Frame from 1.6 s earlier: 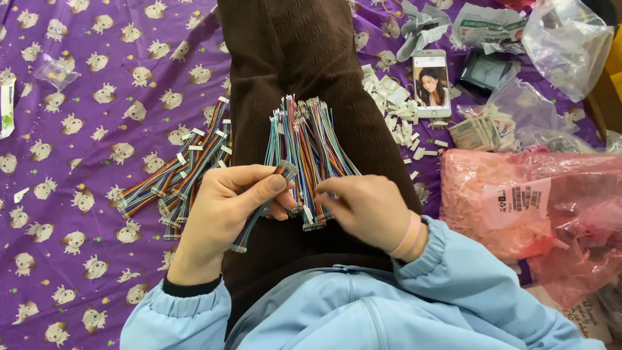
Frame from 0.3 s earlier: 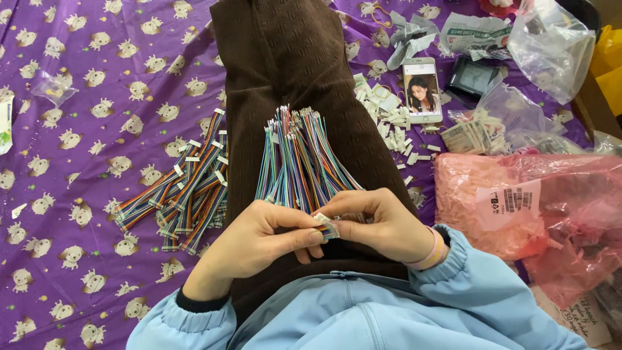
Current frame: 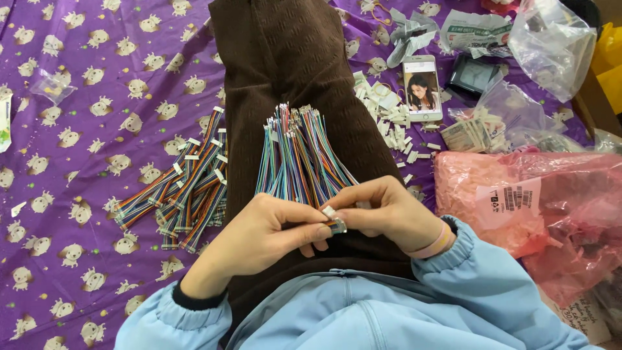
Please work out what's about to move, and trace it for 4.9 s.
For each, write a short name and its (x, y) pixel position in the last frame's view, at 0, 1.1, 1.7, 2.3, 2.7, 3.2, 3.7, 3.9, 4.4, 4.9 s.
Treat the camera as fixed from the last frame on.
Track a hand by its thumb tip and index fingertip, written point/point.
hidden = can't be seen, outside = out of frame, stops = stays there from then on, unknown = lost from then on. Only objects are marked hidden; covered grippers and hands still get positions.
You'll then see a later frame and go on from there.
rainbow ribbon cable: (328, 226) (327, 218) (323, 219) (318, 216) (317, 213) (315, 213) (316, 212) (304, 209) (304, 203) hidden
small white plastic connector: (329, 212) (341, 212) (338, 208) (331, 209) (327, 206) (330, 206) (330, 205) (333, 203) (326, 195) hidden
left hand: (323, 232)/(331, 236) (319, 227)/(325, 235) (318, 228)/(326, 236) (313, 225)/(318, 234) (312, 220)/(316, 233) (302, 218)/(305, 239) (314, 215)/(312, 236) (312, 212)/(308, 218) (315, 211)/(313, 217) (260, 189)/(254, 194)
right hand: (339, 218)/(329, 208) (348, 215)/(339, 204) (347, 212)/(339, 199) (341, 213)/(335, 200) (326, 213)/(327, 200) (333, 210)/(331, 202) (333, 208)/(329, 199) (335, 203)/(331, 195) (330, 197)/(327, 189) (341, 175)/(330, 179)

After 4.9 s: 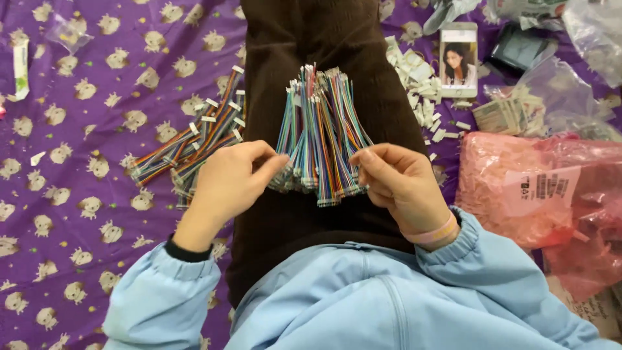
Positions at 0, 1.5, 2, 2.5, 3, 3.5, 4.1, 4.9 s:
rainbow ribbon cable: hidden (316, 127) (295, 166) (322, 215) (329, 214) (325, 217) (303, 197) (312, 213)
left hand: (280, 162)/(273, 168) (344, 178)/(351, 171) (275, 127)/(295, 125) (351, 185)/(358, 191) (358, 183)/(365, 176) (360, 181)/(369, 189) (325, 167)/(336, 170) (345, 189)/(353, 193)
right hand: (366, 151)/(354, 156) (337, 202)/(339, 212) (329, 233)/(329, 239) (368, 163)/(345, 165) (357, 153)/(361, 180) (349, 161)/(346, 176) (363, 173)/(348, 153) (361, 179)/(355, 155)

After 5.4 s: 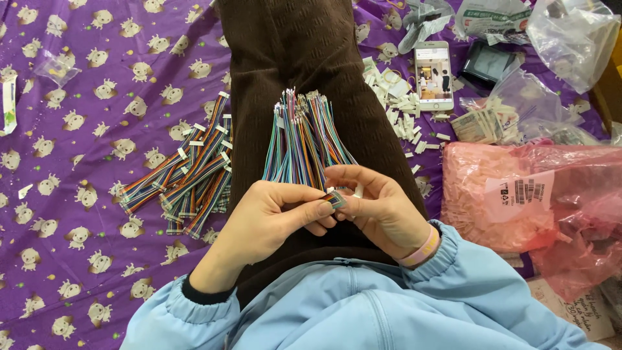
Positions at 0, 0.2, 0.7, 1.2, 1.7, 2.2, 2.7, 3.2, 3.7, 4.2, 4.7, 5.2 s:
rainbow ribbon cable: (328, 201) (330, 202) (294, 228) (328, 209) (327, 212) (326, 212) (326, 211) (324, 202) (325, 212) stops
small white plastic connector: (358, 191) (330, 190) (344, 206) (340, 203) (340, 204) (338, 206) (336, 207) (334, 197) (332, 209) (337, 199) stops
left hand: (328, 207)/(336, 207) (327, 208)/(335, 208) (324, 221)/(330, 223) (318, 218)/(325, 228) (319, 221)/(327, 229) (319, 217)/(325, 227) (315, 217)/(320, 228) (316, 209)/(324, 223) (318, 217)/(323, 232) (320, 202)/(316, 223) (318, 204)/(314, 224) (327, 208)/(325, 229)
right hand: (338, 202)/(332, 175) (339, 205)/(330, 196) (354, 210)/(344, 200) (351, 210)/(341, 197) (352, 208)/(343, 197) (348, 210)/(342, 200) (343, 210)/(339, 199) (337, 200)/(335, 192) (337, 212)/(337, 208) (341, 200)/(337, 195) stops

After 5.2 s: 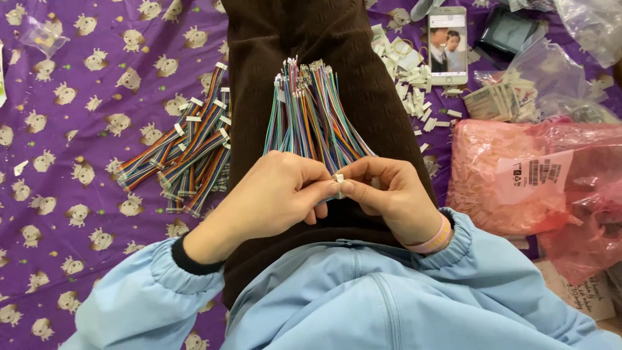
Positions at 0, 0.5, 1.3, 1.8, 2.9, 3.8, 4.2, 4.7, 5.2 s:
rainbow ribbon cable: (327, 192) (302, 204) (323, 191) (322, 192) (314, 200) (312, 177) (312, 176) hidden hidden
small white plastic connector: (339, 183) (342, 186) (337, 184) (339, 184) (338, 186) (340, 169) (338, 167) hidden hidden
left hand: (330, 191)/(328, 213) (318, 179)/(322, 195) (320, 183)/(317, 202) (314, 183)/(310, 193) (310, 190)/(308, 194) (321, 179)/(319, 189) (320, 183)/(321, 190) (257, 156)/(253, 156) (243, 146)/(237, 164)
right hand: (345, 186)/(341, 180) (346, 187)/(341, 180) (339, 184)/(337, 179) (343, 184)/(338, 177) (345, 189)/(337, 184) (344, 166)/(340, 161) (343, 167)/(339, 164) (352, 157)/(340, 158) (311, 195)/(299, 196)

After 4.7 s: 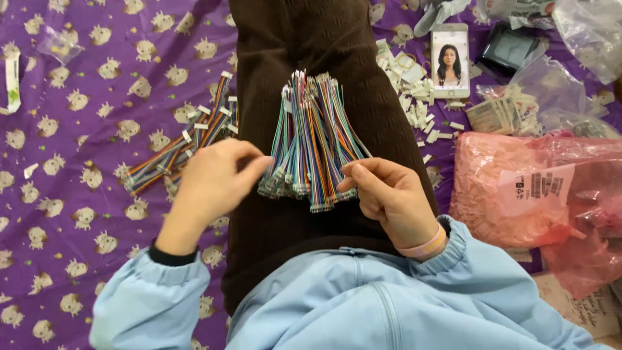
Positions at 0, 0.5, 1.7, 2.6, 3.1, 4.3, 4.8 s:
rainbow ribbon cable: hidden hidden (302, 122) (289, 161) (314, 221) (315, 227) (315, 230)
left hand: (266, 163)/(261, 162) (253, 153)/(246, 170) (322, 181)/(318, 169) (283, 141)/(304, 143) (341, 186)/(353, 183) (345, 194)/(356, 188) (347, 196)/(357, 188)
right hand: (358, 166)/(347, 167) (317, 202)/(306, 203) (332, 196)/(314, 201) (325, 225)/(326, 235) (342, 170)/(334, 163) (341, 180)/(336, 179) (348, 166)/(349, 187)

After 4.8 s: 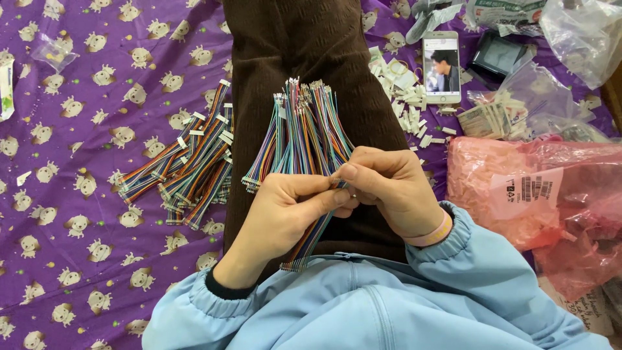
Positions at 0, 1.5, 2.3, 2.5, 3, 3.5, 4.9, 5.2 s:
rainbow ribbon cable: (312, 231) (297, 208) (310, 217) (312, 213) (291, 215) (335, 199) (333, 207) (331, 207)
small white plastic connector: hidden (366, 169) (357, 176) (348, 177) (342, 179) (333, 191) (342, 202) (338, 202)
small white plastic connector: hidden (361, 185) (352, 198) (352, 197) (365, 202) (359, 209) hidden hidden
left hand: (343, 197)/(352, 189) (317, 184)/(327, 179) (336, 189)/(346, 186) (338, 190)/(349, 185) (318, 186)/(328, 184) (330, 209)/(339, 207) (320, 217)/(324, 227) (320, 216)/(324, 227)
right hand: (344, 168)/(345, 188) (363, 181)/(341, 144) (344, 182)/(329, 150) (349, 177)/(333, 164) (344, 187)/(326, 165) (344, 191)/(326, 175) (353, 208)/(343, 199) (347, 209)/(336, 199)

